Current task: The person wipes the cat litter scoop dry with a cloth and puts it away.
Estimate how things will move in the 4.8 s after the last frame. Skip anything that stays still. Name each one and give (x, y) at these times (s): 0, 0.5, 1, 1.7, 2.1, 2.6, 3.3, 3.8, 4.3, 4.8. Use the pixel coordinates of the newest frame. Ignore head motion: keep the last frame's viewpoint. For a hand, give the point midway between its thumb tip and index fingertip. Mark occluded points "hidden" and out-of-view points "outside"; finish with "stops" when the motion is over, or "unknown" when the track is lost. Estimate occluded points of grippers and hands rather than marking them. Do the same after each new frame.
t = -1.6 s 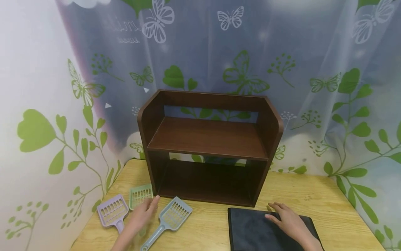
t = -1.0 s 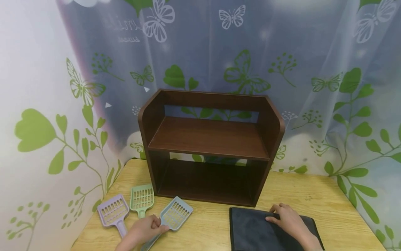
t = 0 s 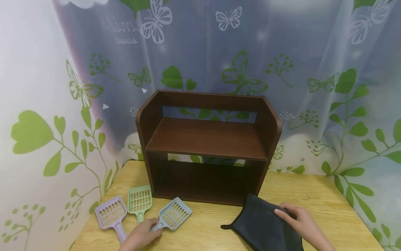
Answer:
light blue litter scoop: (172, 215) (174, 212) (183, 206) (194, 199) (201, 198) (209, 202) (218, 203) (215, 204) (215, 201) (215, 200)
dark grey cloth: (266, 224) (269, 220) (268, 215) (273, 216) (272, 214) (267, 216) (262, 201) (249, 204) (248, 200) (248, 199)
left hand: (163, 226) (167, 220) (174, 215) (186, 207) (190, 201) (195, 203) (205, 205) (208, 204) (210, 201) (212, 201)
right hand: (270, 206) (275, 194) (276, 193) (282, 190) (283, 187) (272, 184) (237, 177) (216, 189) (214, 195) (215, 193)

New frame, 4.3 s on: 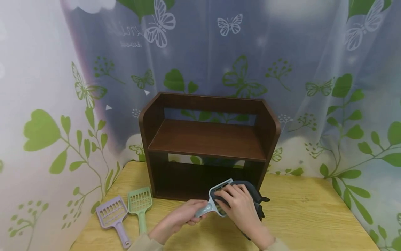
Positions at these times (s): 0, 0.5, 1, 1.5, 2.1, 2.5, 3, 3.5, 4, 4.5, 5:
dark grey cloth: (247, 199) (247, 198) (250, 197) (254, 200) (251, 196) (247, 195) (246, 198) (250, 208) (248, 204) (250, 213) (250, 216)
right hand: (214, 195) (215, 193) (218, 190) (222, 187) (216, 190) (215, 197) (223, 201) (228, 194) (228, 189) (239, 184) (232, 185)

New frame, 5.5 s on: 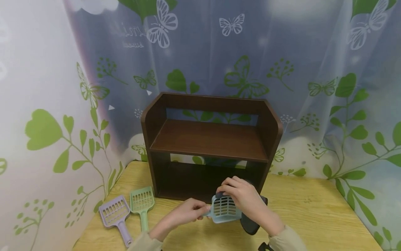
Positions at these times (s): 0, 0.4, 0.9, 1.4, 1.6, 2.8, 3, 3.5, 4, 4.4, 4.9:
light blue litter scoop: (222, 209) (222, 213) (222, 208) (221, 202) (221, 202) (220, 190) (220, 188) (217, 183) (218, 186) (218, 189) (211, 187)
dark grey cloth: (250, 211) (244, 198) (251, 217) (244, 214) (244, 214) (234, 211) (233, 209) (232, 219) (235, 219) (237, 213) (242, 212)
left hand: (210, 206) (207, 210) (208, 205) (206, 202) (207, 202) (211, 197) (212, 197) (209, 193) (211, 195) (209, 198) (201, 195)
right hand: (220, 190) (212, 196) (227, 183) (236, 177) (237, 178) (245, 180) (245, 180) (227, 192) (232, 189) (238, 182) (242, 183)

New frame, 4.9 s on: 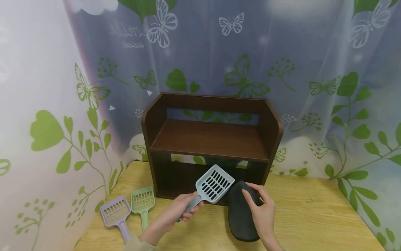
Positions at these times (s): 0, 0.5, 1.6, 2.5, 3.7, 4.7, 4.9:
light blue litter scoop: (212, 187) (206, 180) (188, 134) (178, 127) stops
dark grey cloth: (242, 212) (242, 213) (243, 214) (242, 216) (239, 217) stops
left hand: (201, 195) (195, 189) (180, 144) (177, 132) (161, 133) (143, 188) (143, 197)
right hand: (242, 183) (241, 183) (241, 185) (238, 186) (237, 188) (234, 190) (233, 190)

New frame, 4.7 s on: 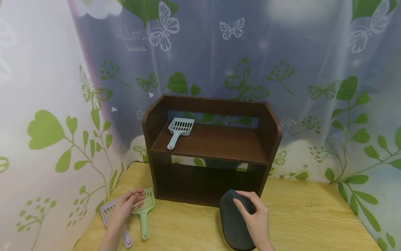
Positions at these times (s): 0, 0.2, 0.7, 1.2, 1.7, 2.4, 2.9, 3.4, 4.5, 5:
dark grey cloth: (236, 220) (236, 220) (234, 220) (234, 219) (235, 220) (234, 220) (234, 221) (237, 220) (237, 207) (235, 195)
light green litter scoop: (144, 205) (144, 205) (144, 205) (144, 205) (142, 206) (137, 202) (148, 210) (175, 207) (211, 208) (212, 208)
left hand: (143, 188) (143, 198) (141, 214) (145, 214) (147, 210) (138, 209) (144, 218) (166, 213) (205, 208) (211, 207)
right hand: (233, 191) (233, 192) (232, 192) (231, 192) (233, 192) (232, 193) (231, 192) (233, 191) (219, 188) (213, 198)

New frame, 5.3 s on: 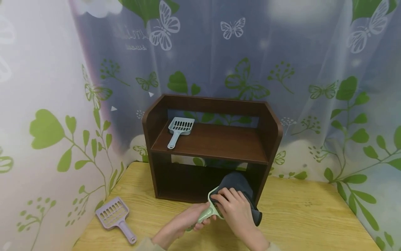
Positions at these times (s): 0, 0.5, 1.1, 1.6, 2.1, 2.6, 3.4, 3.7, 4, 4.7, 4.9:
dark grey cloth: (236, 193) (248, 199) (245, 195) (249, 213) (250, 214) (241, 196) (245, 201) (249, 213) (241, 215) (236, 218) (235, 215)
light green litter scoop: (213, 206) (219, 205) (217, 205) (220, 206) (218, 198) (216, 199) (215, 198) (214, 196) (216, 192) (227, 202) (229, 205)
left hand: (212, 205) (214, 205) (214, 206) (211, 205) (208, 201) (213, 201) (209, 199) (207, 199) (207, 196) (217, 203) (217, 205)
right hand: (213, 196) (225, 188) (220, 190) (232, 192) (237, 190) (221, 198) (230, 196) (237, 190) (241, 183) (242, 180) (241, 177)

